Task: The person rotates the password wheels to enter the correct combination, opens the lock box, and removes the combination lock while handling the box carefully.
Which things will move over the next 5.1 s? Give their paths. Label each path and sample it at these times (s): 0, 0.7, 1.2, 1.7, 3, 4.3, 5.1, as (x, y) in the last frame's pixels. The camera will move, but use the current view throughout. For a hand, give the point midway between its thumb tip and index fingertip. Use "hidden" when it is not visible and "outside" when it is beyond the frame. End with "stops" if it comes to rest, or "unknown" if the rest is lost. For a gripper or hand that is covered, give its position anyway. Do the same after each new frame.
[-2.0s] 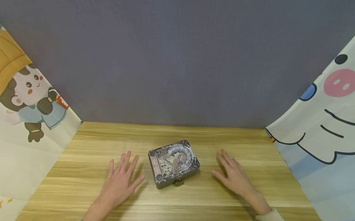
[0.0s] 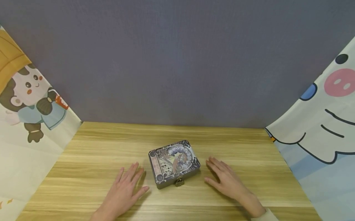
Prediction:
left hand: (146, 179) (147, 183) (149, 187) (151, 189) (158, 194) (166, 200) (171, 198)
right hand: (208, 171) (207, 174) (206, 177) (204, 177) (197, 184) (195, 185) (192, 186)

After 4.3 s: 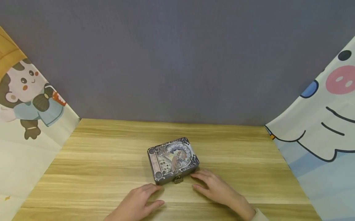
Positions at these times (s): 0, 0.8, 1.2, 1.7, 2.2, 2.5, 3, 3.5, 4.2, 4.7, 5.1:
left hand: (164, 197) (169, 195) (170, 194) (172, 195) (173, 194) (174, 193) (175, 193) (176, 193) stops
right hand: (194, 182) (191, 183) (189, 184) (188, 184) stops

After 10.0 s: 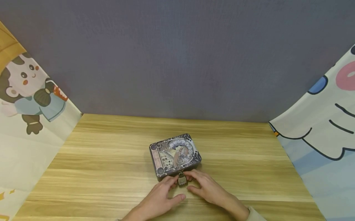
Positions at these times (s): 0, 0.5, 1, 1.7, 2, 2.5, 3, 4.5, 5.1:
left hand: (183, 187) (183, 186) (183, 187) (184, 187) (184, 187) (184, 186) (184, 184) (181, 178) (181, 178)

